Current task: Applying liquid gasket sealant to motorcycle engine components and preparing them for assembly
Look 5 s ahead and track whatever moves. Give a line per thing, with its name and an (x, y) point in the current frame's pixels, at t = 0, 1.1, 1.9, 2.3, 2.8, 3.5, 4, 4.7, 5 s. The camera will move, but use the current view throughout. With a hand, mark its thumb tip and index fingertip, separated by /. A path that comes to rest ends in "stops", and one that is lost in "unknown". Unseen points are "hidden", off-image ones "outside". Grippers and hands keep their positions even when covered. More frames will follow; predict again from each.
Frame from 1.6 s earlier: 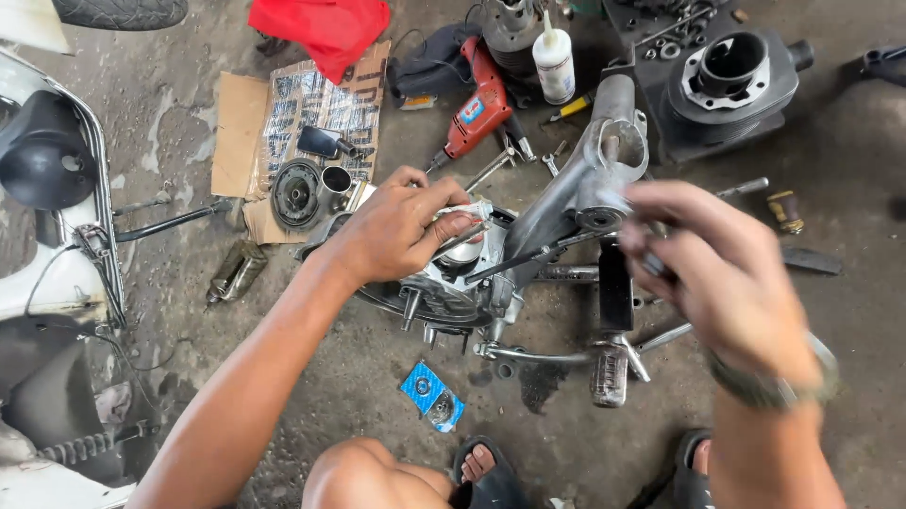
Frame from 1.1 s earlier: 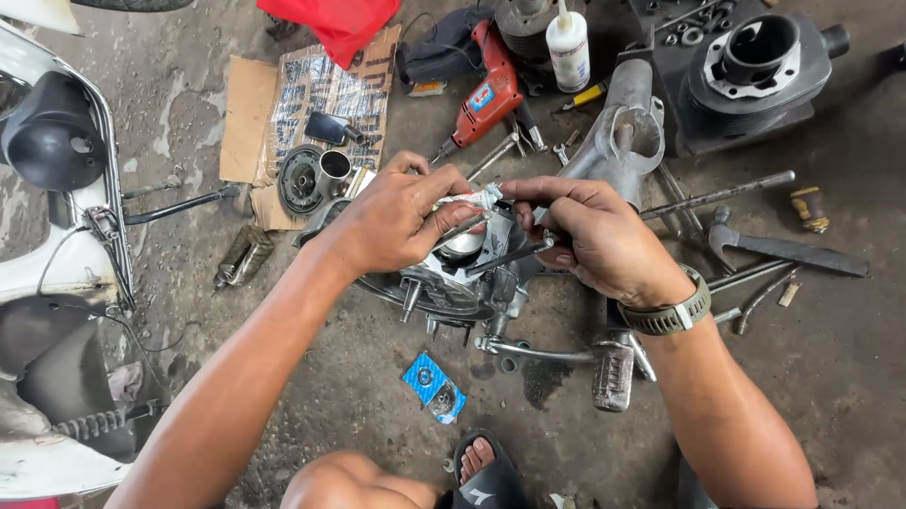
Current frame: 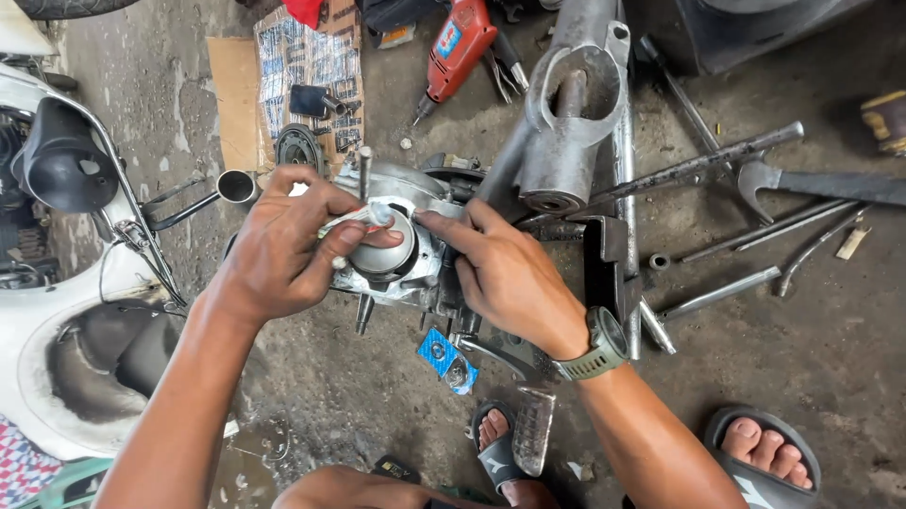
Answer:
small sealant tube: (360, 216) (357, 214) (356, 209) (359, 208) (358, 210) (376, 215) (245, 207) (300, 457) (293, 440)
left hand: (365, 232)/(360, 224) (353, 227)/(358, 216) (352, 224)/(374, 214) (354, 216)/(380, 214) (354, 218)/(368, 209) (362, 213)/(367, 209) (237, 225)/(251, 232) (294, 474)/(310, 443) (292, 454)/(304, 432)
right hand: (467, 256)/(423, 216) (464, 273)/(413, 223) (470, 282)/(425, 240) (466, 289)/(425, 267) (471, 298)/(423, 269) (513, 283)/(451, 241) (641, 263)/(593, 195) (331, 459)/(286, 411) (329, 442)/(282, 396)

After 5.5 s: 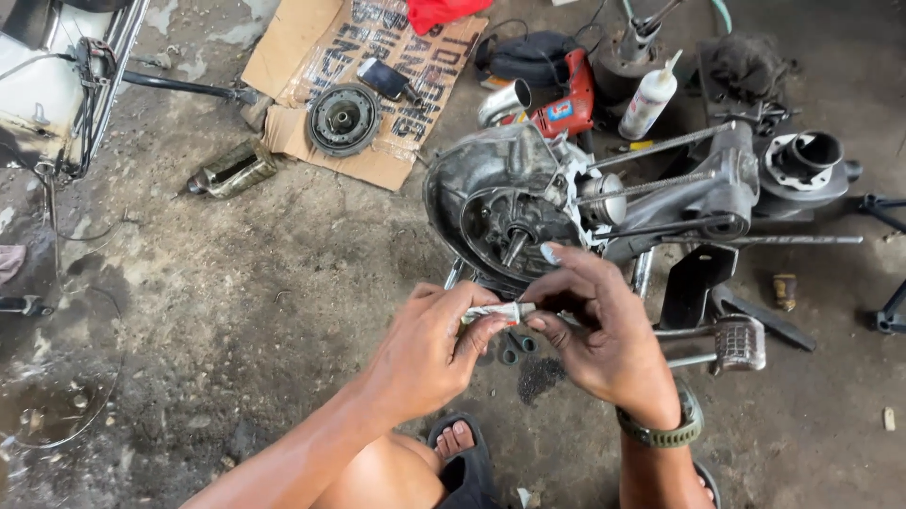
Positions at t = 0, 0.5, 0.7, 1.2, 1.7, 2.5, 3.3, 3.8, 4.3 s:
small sealant tube: (491, 312) (486, 309) (459, 309) (415, 326) (388, 349) (414, 377) (432, 369) stops
left hand: (503, 323)/(497, 318) (495, 319)/(484, 313) (471, 316)/(461, 317) (417, 334)/(420, 328) (391, 354)/(392, 353) (417, 381)/(407, 376) (424, 373)/(424, 367) (384, 314)/(382, 312) (303, 170)/(307, 169)
right hand: (530, 319)/(553, 250) (520, 292)/(526, 259) (494, 303)/(508, 266) (434, 319)/(446, 288) (399, 342)/(410, 317) (427, 359)/(435, 342) (462, 355)/(458, 336) (463, 369)/(447, 346) (546, 418)/(531, 414)

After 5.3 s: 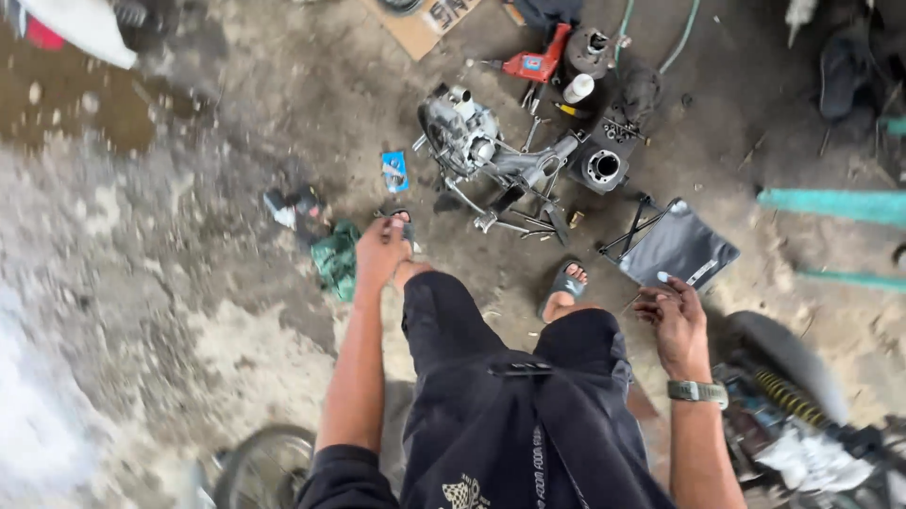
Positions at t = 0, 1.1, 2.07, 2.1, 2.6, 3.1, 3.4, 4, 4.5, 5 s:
grey-brown rag: (638, 89) (638, 89) (646, 92) (642, 87) (622, 158) (613, 177) (618, 178) (627, 155) (621, 169) (612, 142)
left hand: (399, 222)/(395, 222) (473, 233)/(478, 234) (609, 129)/(610, 124) (613, 128)/(615, 123) (615, 177)/(628, 150) (611, 193)/(624, 183) (613, 189)/(628, 188) (619, 155)/(629, 157) (603, 155)/(613, 154) (603, 147)/(588, 136)
right hand: (664, 296)/(667, 279) (760, 69)/(765, 43) (658, 83)/(640, 72) (658, 83)/(639, 73) (656, 164)/(633, 158) (634, 195)/(611, 174) (645, 183)/(628, 188) (650, 165)/(644, 166) (651, 157)/(641, 175) (647, 156)/(618, 143)

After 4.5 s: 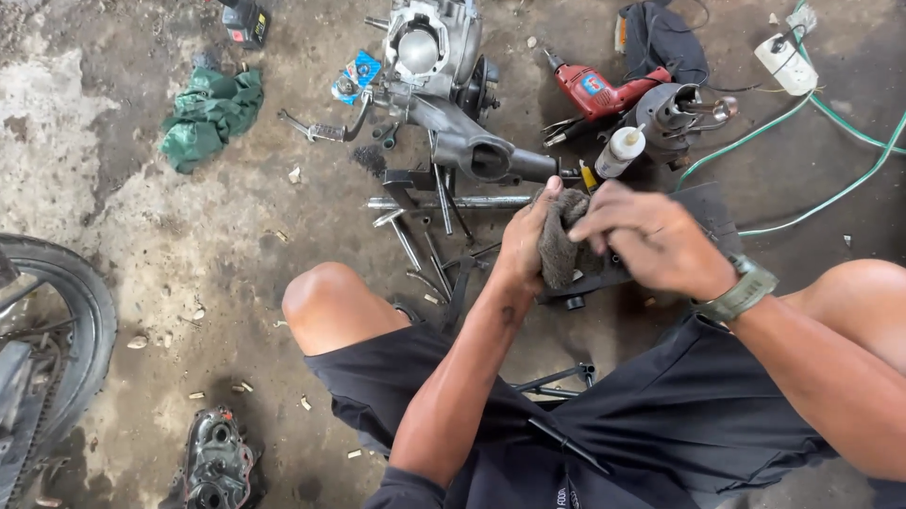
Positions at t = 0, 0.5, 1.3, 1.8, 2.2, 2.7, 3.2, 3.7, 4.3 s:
grey-brown rag: (562, 238) (582, 169) (756, 195) (690, 197) (750, 168) (750, 168) hidden hidden hidden
left hand: (553, 183)/(571, 210) (556, 145)/(557, 142) (644, 151)/(666, 169) (637, 156)/(664, 187) outside outside/(778, 63) outside outside outside
right hand: (619, 225)/(575, 243) (612, 190)/(585, 154) (754, 187)/(758, 157) (702, 203)/(700, 204) outside unknown

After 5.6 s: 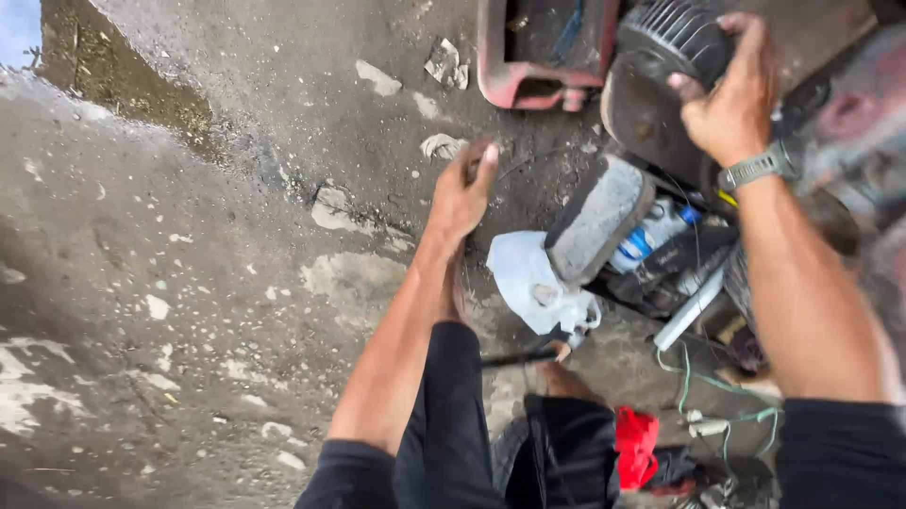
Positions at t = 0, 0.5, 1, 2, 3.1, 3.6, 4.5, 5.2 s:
round finned grey cylinder block: (674, 42) outside outside outside outside outside outside outside
left hand: (492, 151)/(488, 138) outside/(865, 372) outside outside outside outside outside outside
right hand: (674, 74)/(726, 28) outside/(865, 438) outside outside outside outside outside outside

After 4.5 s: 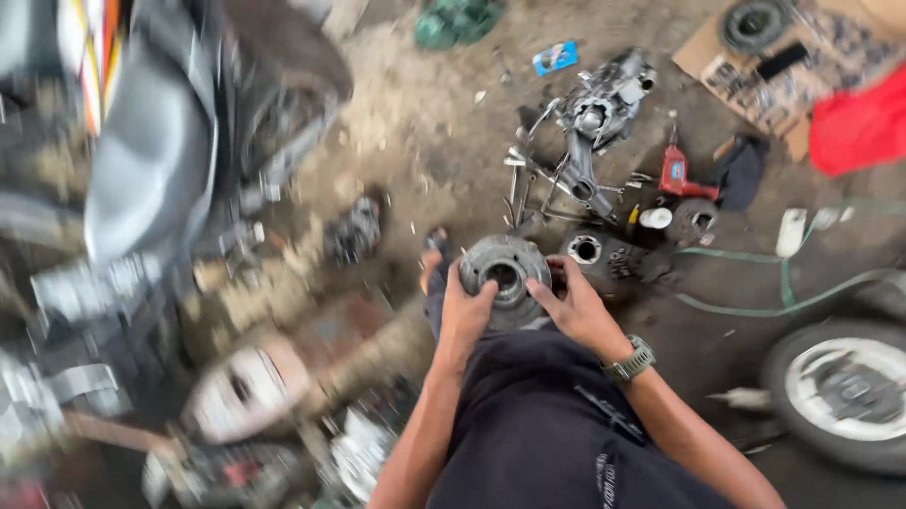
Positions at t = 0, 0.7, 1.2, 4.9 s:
small sealant tube: hidden (521, 25) (521, 25) (558, 37)
round finned grey cylinder block: (503, 280) (358, 184) (406, 122) (508, 77)
left hand: (498, 274)/(467, 252) (345, 166)/(351, 137) (380, 83)/(401, 65) (558, 37)/(563, 34)
right hand: (530, 279)/(541, 263) (367, 185)/(400, 191) (414, 130)/(439, 134) (595, 275)/(587, 279)

